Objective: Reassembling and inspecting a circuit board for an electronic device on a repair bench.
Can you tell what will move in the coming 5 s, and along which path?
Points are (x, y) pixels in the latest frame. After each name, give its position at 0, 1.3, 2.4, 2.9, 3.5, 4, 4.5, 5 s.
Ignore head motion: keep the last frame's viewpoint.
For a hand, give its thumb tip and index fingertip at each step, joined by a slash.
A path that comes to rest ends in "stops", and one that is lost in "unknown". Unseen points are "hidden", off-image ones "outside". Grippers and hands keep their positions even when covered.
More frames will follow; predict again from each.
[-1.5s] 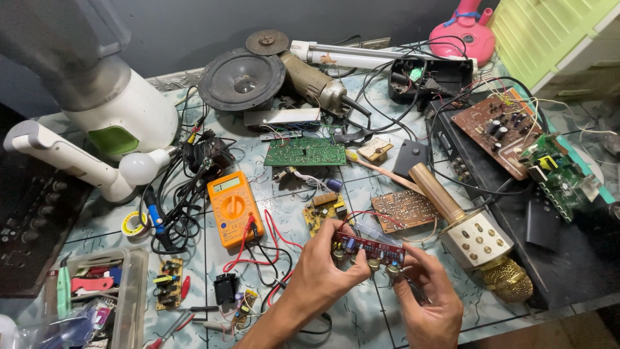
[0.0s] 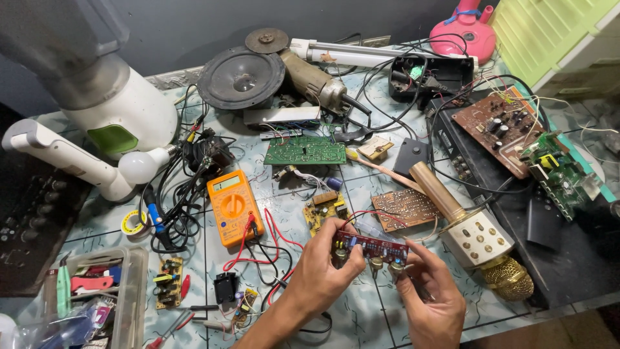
left hand: (360, 248)/(352, 239) (366, 250)/(354, 241) (384, 277)/(362, 232) (387, 279)/(367, 234) (381, 270)/(360, 230) (377, 259)/(354, 226) stops
right hand: (397, 273)/(411, 243) (398, 270)/(412, 240) (400, 270)/(419, 241) (404, 270)/(423, 244) (420, 270)/(428, 241) (400, 270)/(398, 263) (395, 270)/(395, 264) (395, 268)/(393, 262)

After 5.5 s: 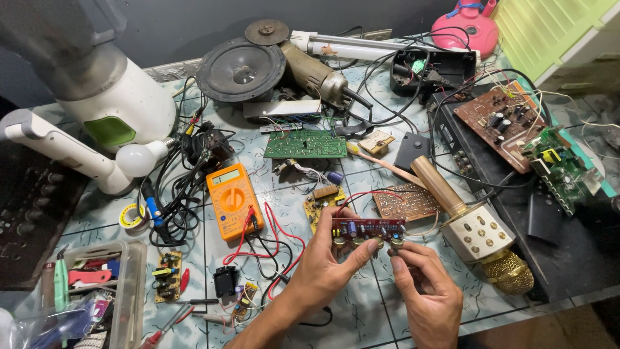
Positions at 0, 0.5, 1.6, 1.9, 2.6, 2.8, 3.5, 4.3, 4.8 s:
left hand: (374, 244)/(358, 221) (373, 244)/(358, 223) (367, 238)/(366, 225) (366, 236)/(365, 226) (372, 239)/(369, 229) stops
right hand: (396, 261)/(393, 256) (392, 263)/(393, 259) (401, 259)/(401, 256) (396, 257)/(393, 250) (393, 263)/(393, 255) (394, 263)/(395, 257) (383, 265)/(382, 256) (386, 265)/(389, 258) (373, 270)/(370, 262)

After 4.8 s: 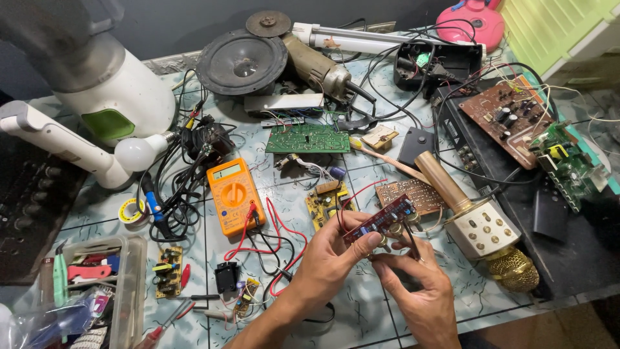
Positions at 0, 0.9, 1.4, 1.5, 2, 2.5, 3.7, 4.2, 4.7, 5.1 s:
right hand: (376, 266)/(373, 258) (376, 269)/(382, 262) (378, 268)/(376, 262) (378, 268)/(378, 263) (384, 262)/(382, 255) (400, 256)/(397, 246) (423, 251)/(416, 248) (424, 251)/(415, 248) (398, 260)/(407, 249) (400, 258)/(398, 254)

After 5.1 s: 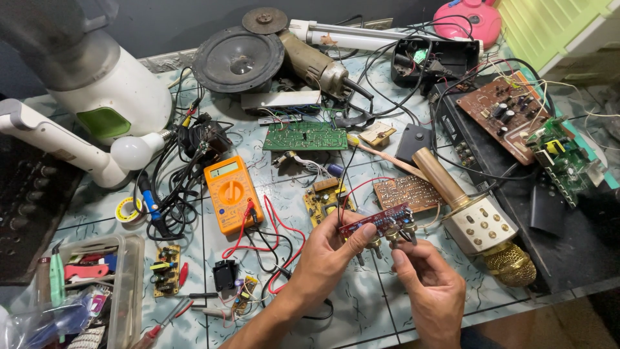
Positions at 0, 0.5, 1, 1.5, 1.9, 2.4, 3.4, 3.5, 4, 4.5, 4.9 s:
right hand: (397, 255)/(395, 251) (385, 259)/(382, 255) (386, 260)/(383, 256) (372, 269)/(373, 265) (373, 268)/(375, 267) (387, 259)/(384, 255) (399, 252)/(399, 252) (403, 252)/(402, 253) (417, 246)/(411, 242) stops

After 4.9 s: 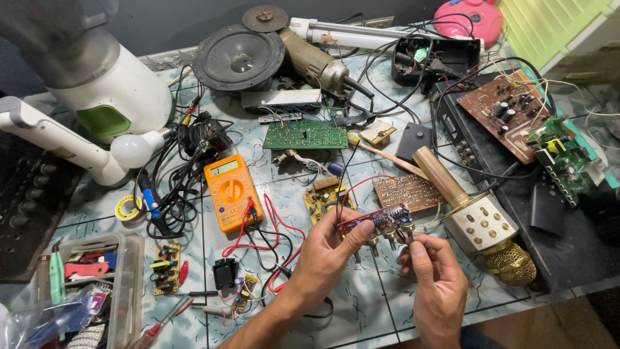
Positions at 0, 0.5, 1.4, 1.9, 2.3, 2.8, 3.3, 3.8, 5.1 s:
red circuit board with potentiometers and wires: (373, 222) (374, 221) (378, 221) (384, 226) (383, 231) (387, 238) (386, 236) (386, 241) (381, 244)
left hand: (368, 225)/(367, 226) (368, 224)/(366, 225) (369, 226)/(367, 221) (375, 235)/(375, 221) (371, 239)/(368, 210) (375, 256)/(362, 205) (373, 253)/(373, 209) (371, 257)/(389, 223) (364, 233)/(357, 221)
right hand: (418, 245)/(410, 241) (415, 245)/(409, 240) (418, 247)/(413, 237) (417, 247)/(413, 238) (409, 248)/(410, 235) (415, 250)/(415, 226) (421, 245)/(424, 224) (414, 246)/(418, 222) (410, 249)/(413, 228)

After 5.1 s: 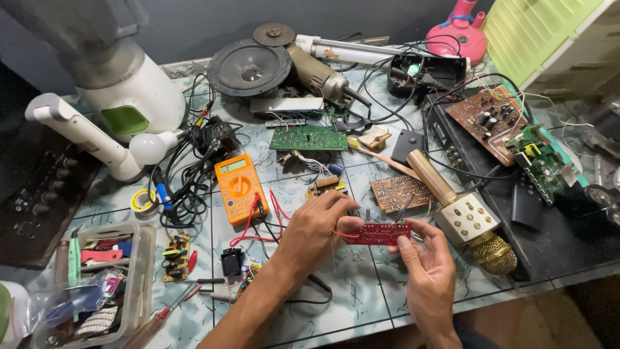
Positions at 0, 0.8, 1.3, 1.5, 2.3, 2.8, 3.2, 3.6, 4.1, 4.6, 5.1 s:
left hand: (362, 222)/(356, 212) (358, 219)/(347, 202) (359, 244)/(348, 222) (353, 237)/(344, 230) (356, 248)/(353, 238) (346, 241)/(359, 244) (345, 240)/(361, 244) (343, 242)/(356, 243) (341, 239)/(356, 241) (348, 236)/(340, 223) (346, 232)/(337, 230)

